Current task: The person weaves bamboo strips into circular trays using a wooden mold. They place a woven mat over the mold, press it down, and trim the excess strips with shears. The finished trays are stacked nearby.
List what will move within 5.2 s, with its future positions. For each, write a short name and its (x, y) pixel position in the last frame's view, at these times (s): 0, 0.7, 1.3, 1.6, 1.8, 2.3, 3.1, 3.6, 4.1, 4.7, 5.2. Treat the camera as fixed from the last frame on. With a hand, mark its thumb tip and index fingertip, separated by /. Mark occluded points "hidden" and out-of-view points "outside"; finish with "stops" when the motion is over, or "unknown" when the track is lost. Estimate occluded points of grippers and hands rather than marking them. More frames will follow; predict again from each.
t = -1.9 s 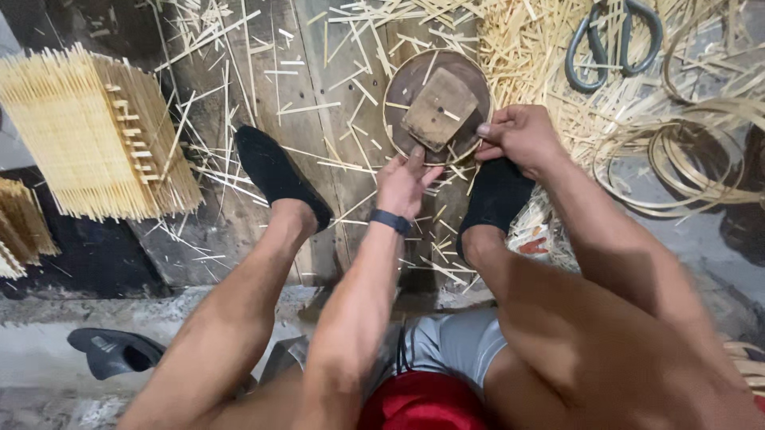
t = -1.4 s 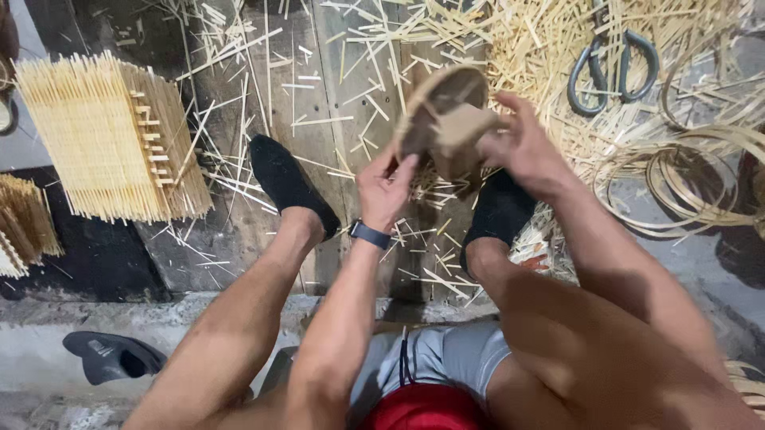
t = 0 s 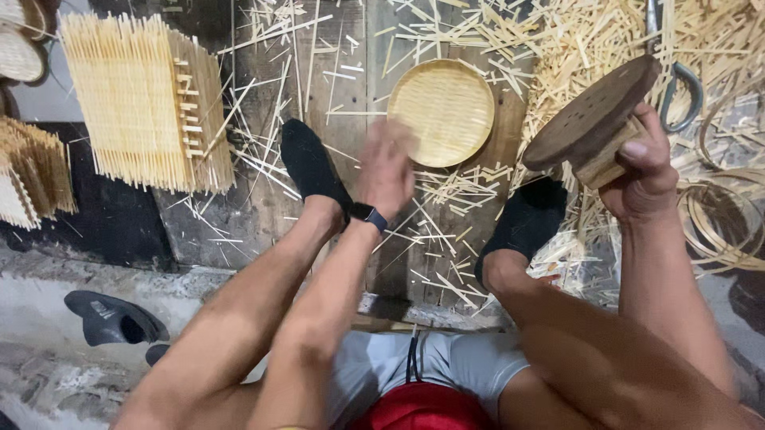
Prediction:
round wooden mold with block handle: (594, 119) (596, 104) (511, 100) (469, 108) stops
round woven bamboo tray: (441, 112) outside outside stops
woven bamboo mat: (126, 104) (126, 104) (126, 104) (126, 104) (126, 104) (164, 116) (171, 114) (171, 117) (175, 111) (155, 104) (96, 96)
left hand: (397, 166)/(405, 139) outside (453, 71)/(445, 64) (391, 86)/(374, 64) (255, 103)/(177, 74) (255, 183)/(208, 144) (214, 152)/(188, 120) (226, 162)/(208, 148) (227, 164)/(203, 141) (184, 149)/(184, 137) (77, 122)/(73, 115)
right hand: (632, 146)/(619, 108) (631, 140)/(630, 108) (572, 94)/(528, 78) (527, 112)/(520, 114) (545, 134)/(536, 141) (540, 142)/(532, 149) (541, 140)/(531, 145) (539, 143)/(530, 146) (545, 144)/(536, 146) (548, 141)/(539, 144) (551, 139)/(542, 142)

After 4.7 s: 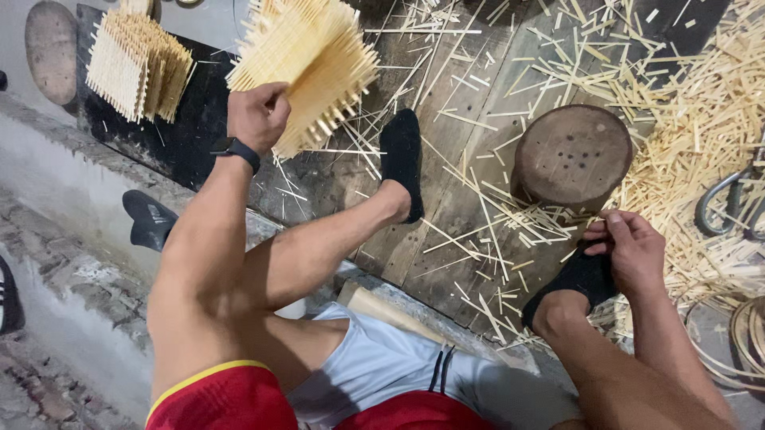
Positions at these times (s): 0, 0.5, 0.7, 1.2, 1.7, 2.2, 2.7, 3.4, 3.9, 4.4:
woven bamboo mat: (293, 50) (258, 24) outside (573, 156) (570, 157) (561, 151) stops
thin bamboo hoop: hidden hidden hidden hidden hidden hidden outside (564, 276) (573, 164) (565, 161)
left hand: (288, 99)/(291, 89) (222, 40)/(223, 32) (343, 69)/(353, 45) (503, 169)/(486, 129) (500, 152)/(495, 135) (497, 119)/(468, 70) (704, 180)/(723, 168) (563, 128)/(574, 194) (521, 90)/(526, 113) (528, 95)/(508, 119)
right hand: (613, 215)/(602, 214) (617, 213)/(605, 214) (658, 200)/(624, 198) (600, 185)/(613, 172) (605, 193)/(617, 185) outside outside (527, 207)/(559, 205) (705, 156)/(648, 168) (671, 153)/(636, 188)

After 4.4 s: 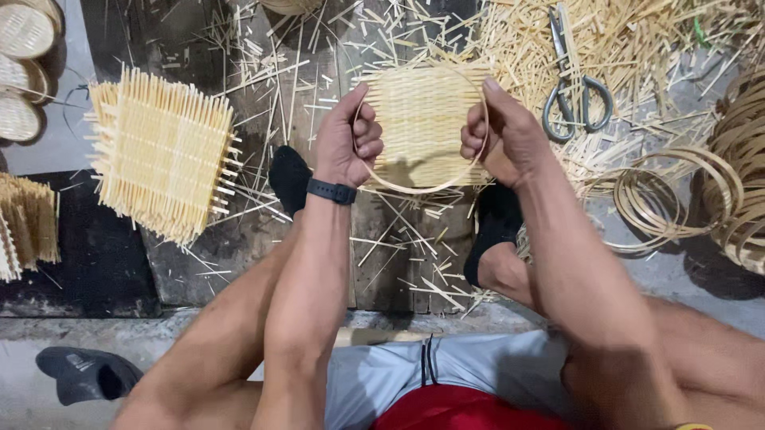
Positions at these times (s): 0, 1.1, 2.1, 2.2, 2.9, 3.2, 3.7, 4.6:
round wooden mold with block handle: hidden hidden hidden hidden hidden (436, 135) (431, 129) (443, 113)
woven bamboo mat: (424, 125) (424, 125) (433, 117) (436, 121) (432, 128) (437, 106) (435, 126) (446, 96)
thin bamboo hoop: (421, 127) (427, 129) (438, 129) (438, 133) (432, 128) (436, 114) hidden hidden
left hand: (366, 88)/(361, 115) (383, 131)/(375, 128) (418, 88)/(418, 77) (428, 83)/(432, 73) (430, 76)/(423, 89) (440, 100)/(429, 87) (409, 161)/(399, 140) (465, 134)/(413, 85)
right hand: (487, 85)/(481, 123) (473, 111)/(478, 104) (417, 182)/(425, 119) (411, 178)/(413, 124) (445, 70)/(453, 101) (554, 64)/(572, 75) (564, 136)/(595, 115) (568, 95)/(577, 118)

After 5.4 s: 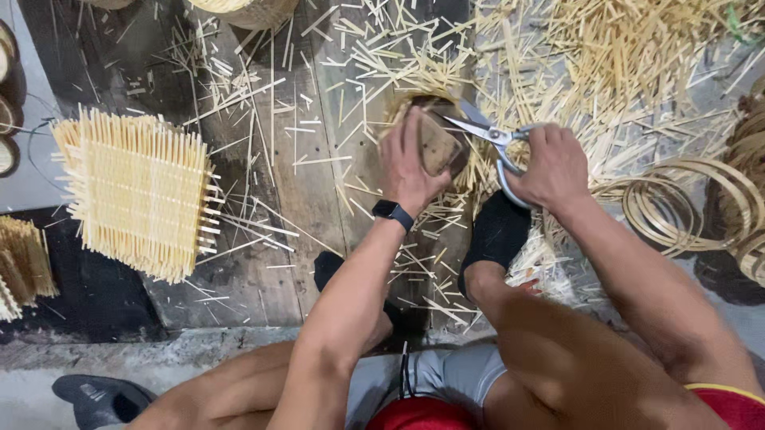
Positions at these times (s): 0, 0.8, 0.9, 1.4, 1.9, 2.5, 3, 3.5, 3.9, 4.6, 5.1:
round wooden mold with block handle: (430, 137) (432, 139) (430, 138) (434, 143) (430, 143) (425, 139) (424, 137) (430, 138) (435, 146) (442, 154) (438, 152)
woven bamboo mat: (428, 131) (429, 134) (429, 133) (427, 138) (426, 137) (426, 135) (423, 136) (430, 136) (431, 144) (442, 151) (438, 151)
thin bamboo hoop: hidden (430, 138) (430, 138) (429, 141) (429, 141) (426, 138) (423, 137) (430, 137) (431, 145) (442, 151) (438, 151)
large metal shears: (502, 140) (491, 119) (497, 119) (499, 118) (486, 111) (506, 123) (496, 117) (485, 110) (488, 119) (594, 93) (594, 93)
left hand: (444, 171)/(409, 107) (448, 159)/(411, 108) (442, 165)/(415, 108) (428, 178)/(444, 120) (449, 167)/(408, 114) (440, 172)/(403, 105) (434, 172)/(421, 104) (437, 175)/(448, 116) (429, 182)/(462, 134) (431, 109)/(423, 105) (398, 124)/(390, 127)
right hand: (499, 161)/(530, 139) (510, 135)/(538, 116) (515, 132)/(538, 118) (513, 131)/(535, 110) (500, 135)/(530, 104) (509, 139)/(537, 113) (508, 131)/(536, 105) (500, 132)/(531, 102) (511, 136)/(537, 120) (506, 142)/(516, 121) (477, 158)/(477, 160)

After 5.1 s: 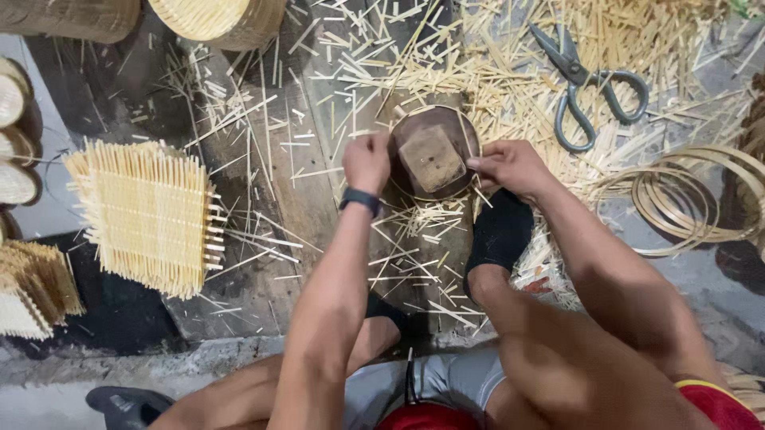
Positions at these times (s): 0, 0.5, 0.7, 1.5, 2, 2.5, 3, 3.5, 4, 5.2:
round wooden mold with block handle: (433, 153) (433, 151) (430, 135) (467, 153) (555, 117) (554, 127) (555, 124) (440, 153) (426, 149) hidden
woven bamboo mat: (433, 152) (433, 154) (434, 137) (424, 150) (386, 145) outside outside outside stops
thin bamboo hoop: (433, 152) (433, 154) (433, 137) (422, 149) (387, 145) outside outside stops
woven bamboo mat: (146, 219) (146, 219) (146, 219) (146, 219) (146, 219) (146, 219) (146, 219) (146, 219) (139, 227) (415, 163)
left hand: (389, 128)/(383, 132) (390, 159)/(395, 159) (407, 166)/(414, 166) (382, 126)/(387, 146) (423, 162)/(403, 133) (252, 53)/(259, 30) (248, 42)/(241, 10) (394, 148)/(392, 139) (229, 224)/(190, 213) (375, 170)/(364, 158)
right hand: (473, 157)/(473, 158) (473, 167)/(476, 174) (465, 162)/(465, 166) (478, 156)/(479, 139) (535, 138)/(592, 97) (537, 142)/(589, 105) (541, 137)/(598, 95) (481, 129)/(476, 140) (472, 149)/(472, 164) (467, 156)/(466, 140)

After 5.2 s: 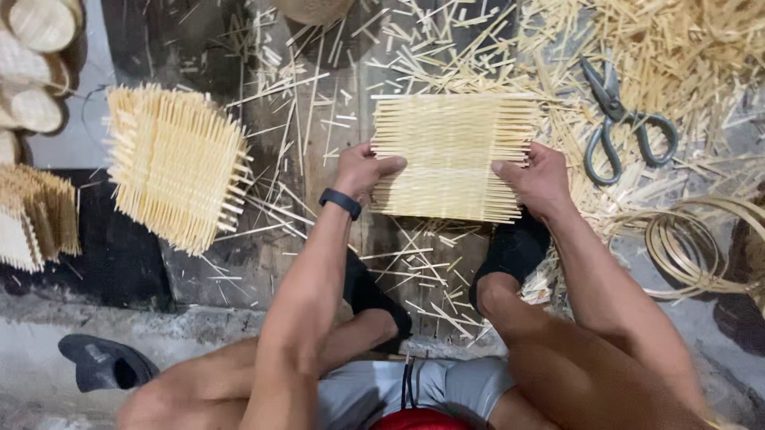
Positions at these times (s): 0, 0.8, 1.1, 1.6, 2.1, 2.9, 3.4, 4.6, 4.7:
woven bamboo mat: (452, 158) (446, 142) stops
thin bamboo hoop: hidden hidden (708, 247) (592, 158) (498, 243) (446, 167) (443, 149) (442, 151) (442, 157)
left hand: (403, 159)/(392, 146) (369, 137)/(324, 113) (337, 127)/(297, 101) (536, 168)/(559, 151) (442, 102)/(460, 174) (394, 104)/(402, 125) (394, 144)/(388, 133) (397, 147)/(391, 143) (398, 149)/(393, 145)
right hand: (496, 164)/(498, 150) (678, 251)/(712, 247) (710, 244)/(713, 252) (677, 167)/(741, 138) (467, 175)/(492, 180) (513, 119)/(494, 136) (492, 138)/(500, 131) (487, 144)/(494, 140) (485, 146)/(493, 143)

